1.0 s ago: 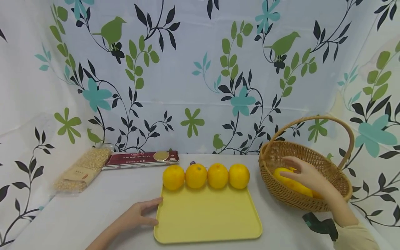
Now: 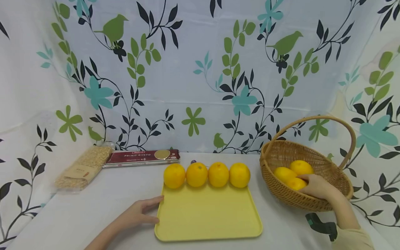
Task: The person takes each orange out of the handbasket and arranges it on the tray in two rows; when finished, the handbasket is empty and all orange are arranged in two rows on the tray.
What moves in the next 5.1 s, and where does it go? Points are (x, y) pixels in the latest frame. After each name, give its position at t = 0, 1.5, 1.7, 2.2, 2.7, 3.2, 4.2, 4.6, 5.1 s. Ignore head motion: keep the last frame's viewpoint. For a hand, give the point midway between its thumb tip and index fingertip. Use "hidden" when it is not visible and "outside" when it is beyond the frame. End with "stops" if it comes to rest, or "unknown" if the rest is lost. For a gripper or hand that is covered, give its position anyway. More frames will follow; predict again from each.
orange: (298, 185) (247, 174) (225, 180) (185, 203) (174, 219) (175, 219) (171, 220) stops
right hand: (292, 184) (246, 169) (224, 175) (184, 196) (173, 211) (173, 214) (171, 216) (177, 209) (205, 181)

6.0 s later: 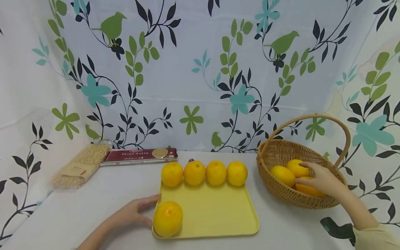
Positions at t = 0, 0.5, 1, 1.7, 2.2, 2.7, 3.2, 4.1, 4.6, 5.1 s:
orange: (310, 187) (308, 185) (306, 183) (309, 162) (279, 160) (229, 177) (201, 201) (197, 216) stops

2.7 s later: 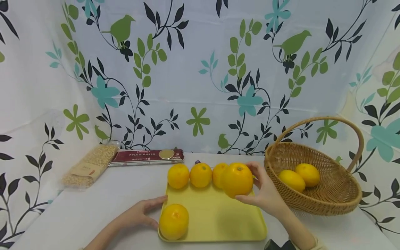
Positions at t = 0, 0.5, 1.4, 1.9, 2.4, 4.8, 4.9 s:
orange: (237, 181) (207, 204) (203, 220) stops
right hand: (237, 180) (206, 201) (200, 215) (200, 214) (208, 203) unknown

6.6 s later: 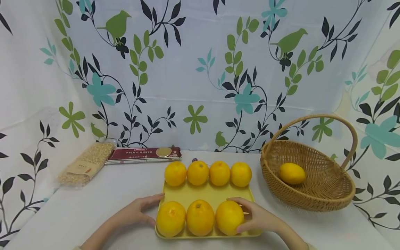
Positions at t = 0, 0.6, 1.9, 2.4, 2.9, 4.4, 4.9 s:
orange: (292, 174) (292, 174) (292, 173) (295, 178) (297, 179) (261, 211) (257, 217)
right hand: (228, 211) (254, 180) (280, 161) (287, 172) (287, 171) (257, 204) (252, 208)

